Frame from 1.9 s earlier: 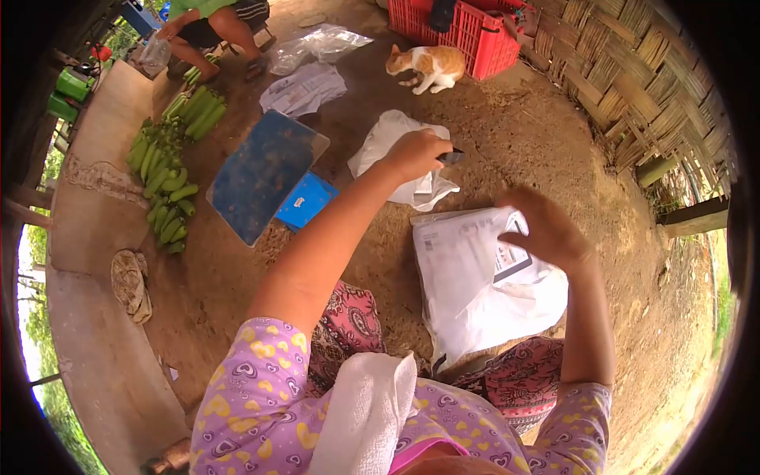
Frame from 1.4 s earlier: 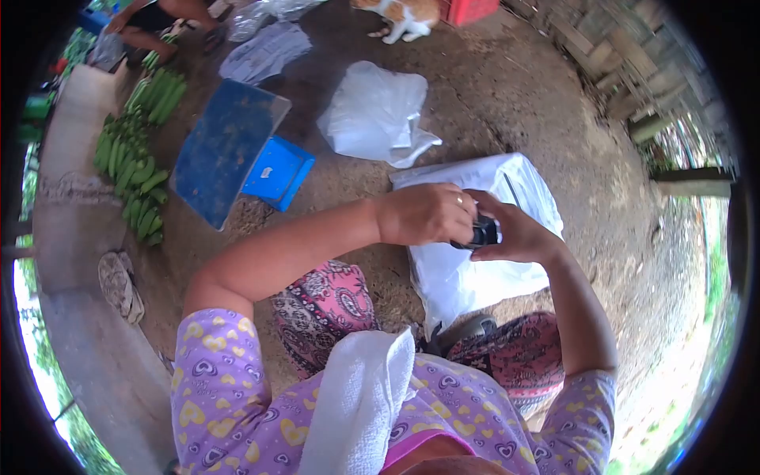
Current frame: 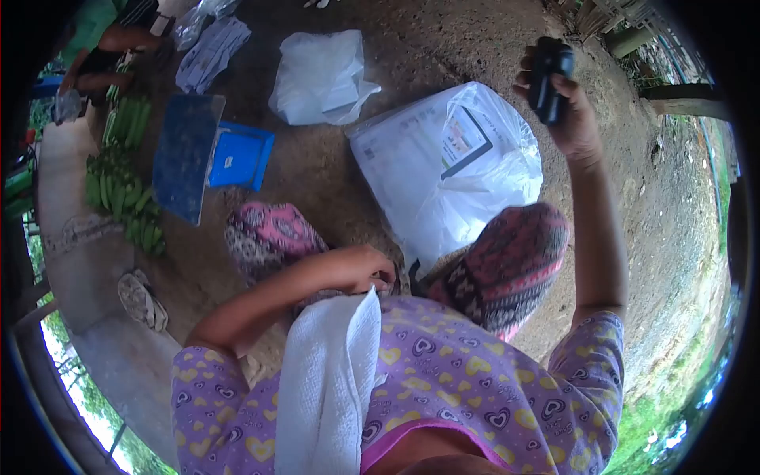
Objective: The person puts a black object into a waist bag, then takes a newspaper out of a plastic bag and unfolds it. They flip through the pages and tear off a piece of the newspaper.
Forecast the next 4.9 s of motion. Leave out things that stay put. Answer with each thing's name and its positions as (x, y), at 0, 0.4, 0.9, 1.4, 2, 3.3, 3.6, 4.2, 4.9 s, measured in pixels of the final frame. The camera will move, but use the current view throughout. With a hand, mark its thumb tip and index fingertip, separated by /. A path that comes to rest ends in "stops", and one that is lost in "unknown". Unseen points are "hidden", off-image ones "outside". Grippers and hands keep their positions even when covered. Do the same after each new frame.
black handheld device: (550, 78) (480, 202) (436, 278) (453, 277) (479, 288) (343, 315) (314, 331) (213, 383) (244, 380)
left hand: (386, 286)/(390, 278) (306, 335)/(302, 335) (322, 387)/(325, 388) (320, 387)/(324, 387) (319, 393)/(325, 392) (295, 379)/(286, 361) (304, 372)/(292, 347) (288, 369)/(286, 362) (307, 419)/(299, 410)
right hand: (556, 77)/(528, 50) (487, 213)/(446, 173) (444, 300)/(423, 282) (459, 304)/(437, 277) (487, 320)/(468, 284) (343, 344)/(315, 292) (320, 357)/(296, 321) (192, 391)/(183, 359) (241, 390)/(233, 370)

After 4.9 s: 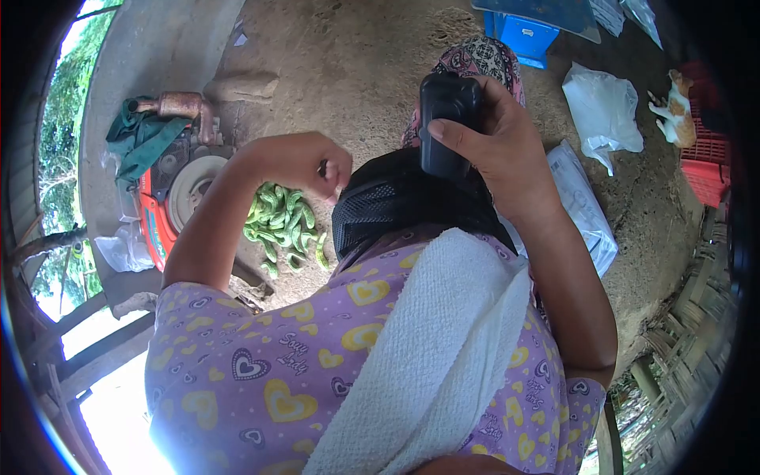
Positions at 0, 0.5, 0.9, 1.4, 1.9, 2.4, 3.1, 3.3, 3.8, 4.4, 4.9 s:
black handheld device: (449, 125) (437, 87) (426, 99) (395, 143) hidden hidden hidden hidden hidden hidden hidden
left hand: (335, 203)/(338, 186) (391, 195)/(388, 171) (390, 207)/(397, 182) (382, 231)/(384, 217) (379, 222)/(382, 208) (319, 187)/(328, 163) (335, 208)/(337, 199) (329, 193)/(332, 189) (330, 159)/(307, 164) (437, 123)/(406, 134) (486, 156)/(449, 158)
right hand: (435, 123)/(445, 103) (433, 90)/(440, 69) (427, 95)/(428, 75) (403, 165)/(396, 132) (404, 213)/(396, 199) (387, 181)/(387, 178) (401, 136)/(403, 130) (472, 91)/(464, 76) (441, 118)/(444, 121) (479, 119)/(491, 118) (491, 159)/(484, 149)

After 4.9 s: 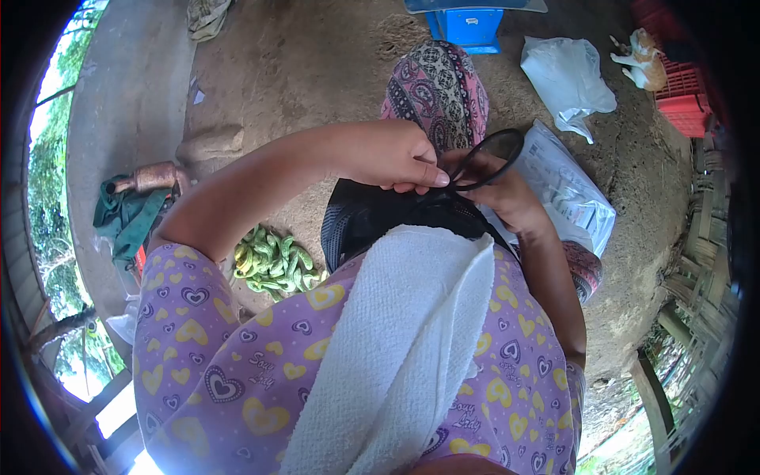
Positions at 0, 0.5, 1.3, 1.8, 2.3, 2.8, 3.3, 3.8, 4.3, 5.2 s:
folded newspaper with a dark-bordered advert: (560, 178) (560, 178) (560, 178) (560, 178) (560, 178) (560, 178) (569, 193) (562, 193) (571, 240) outside
left hand: (450, 183)/(415, 193) (477, 177)/(442, 189) (444, 208)/(427, 209) (368, 180)/(362, 197) (615, 189)/(617, 176) (586, 173)/(592, 160) (583, 179)/(592, 166) (571, 190)/(581, 176) (585, 178)/(595, 168) (566, 173)/(575, 156)
right hand: (459, 180)/(450, 170) (490, 224)/(484, 219) (614, 198)/(607, 194) (572, 205)/(570, 202) (547, 252)/(544, 254) (561, 244)/(556, 244) (574, 231)/(586, 252) (580, 232)/(591, 240) (592, 267)/(593, 268) unknown

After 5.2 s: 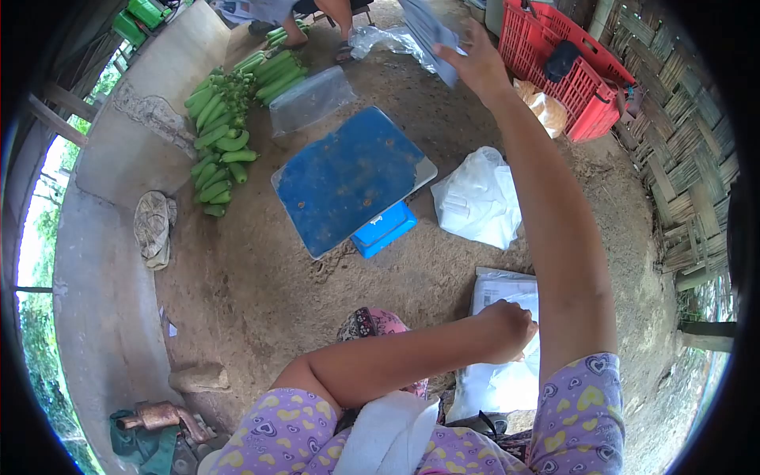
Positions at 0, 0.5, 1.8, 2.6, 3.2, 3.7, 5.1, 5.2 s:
folded newspaper with a dark-bordered advert: (427, 33) (394, 55) stops
newspaper with a portrait of a man in a suit: (505, 303) (505, 303) (505, 303) (584, 351) (685, 330) (614, 274) (546, 325) (544, 324)
left hand: (514, 359)/(518, 332) (518, 362)/(524, 342) (507, 368)/(514, 349) (507, 369)/(512, 350) (539, 347)/(570, 317) (585, 343)/(587, 321) (574, 322)/(577, 315) (569, 312)/(572, 311)
right hand: (437, 45)/(469, 23) (544, 293)/(541, 285) (578, 371)/(581, 366) (584, 363)/(587, 357) (715, 350)/(716, 331) (690, 269)/(681, 255) (582, 305)/(570, 303) (583, 302)/(569, 301)

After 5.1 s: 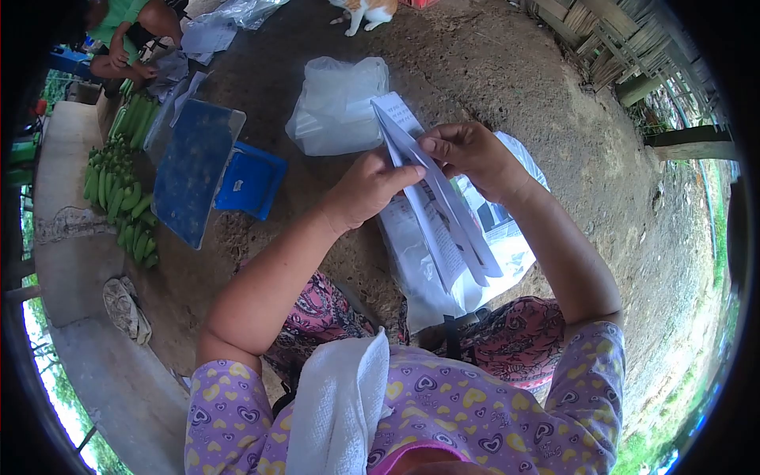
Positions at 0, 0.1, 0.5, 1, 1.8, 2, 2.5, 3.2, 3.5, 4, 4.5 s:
newspaper with a portrait of a man in a suit: (433, 190) (433, 189) (429, 195) (432, 175) (442, 218) (448, 223) (438, 211) (382, 122) (363, 121) (375, 144) (377, 146)
left hand: (418, 169)/(429, 160) (407, 162)/(424, 159) (398, 150)/(420, 151) (376, 142)/(386, 145) (356, 171)/(351, 160) (388, 171)/(386, 162) (405, 166)/(392, 165) (307, 95)/(308, 99) (309, 103)/(302, 82) (325, 105)/(315, 79) (336, 108)/(327, 83)
right hand: (420, 144)/(415, 151) (421, 141)/(414, 149) (422, 143)/(415, 151) (462, 134)/(459, 120) (506, 129)/(507, 128) (486, 142)/(484, 139) (499, 114)/(501, 111) (401, 171)/(397, 157) (362, 220)/(369, 166) (367, 205)/(375, 156) (385, 181)/(387, 152)

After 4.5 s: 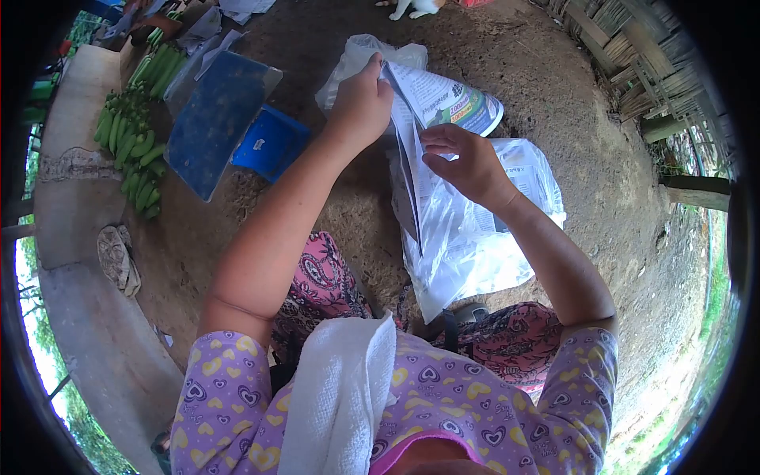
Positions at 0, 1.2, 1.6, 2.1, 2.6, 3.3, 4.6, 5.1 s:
newspaper with a portrait of a man in a suit: (422, 125) (434, 150) (434, 149) (428, 150) (427, 147) (426, 148) (424, 155) (432, 161)
left hand: (383, 81)/(378, 55) (432, 130)/(422, 125) (430, 129)/(422, 126) (417, 128)/(411, 119) (425, 118)/(420, 111) (427, 117)/(417, 111) (423, 124)/(416, 119) (436, 131)/(432, 126)
right hand: (422, 161)/(426, 134) (424, 141)/(428, 127) (429, 140)/(430, 125) (438, 140)/(426, 132) (433, 136)/(425, 128) (433, 134)/(428, 121) (446, 125)/(447, 118) (441, 125)/(455, 112)

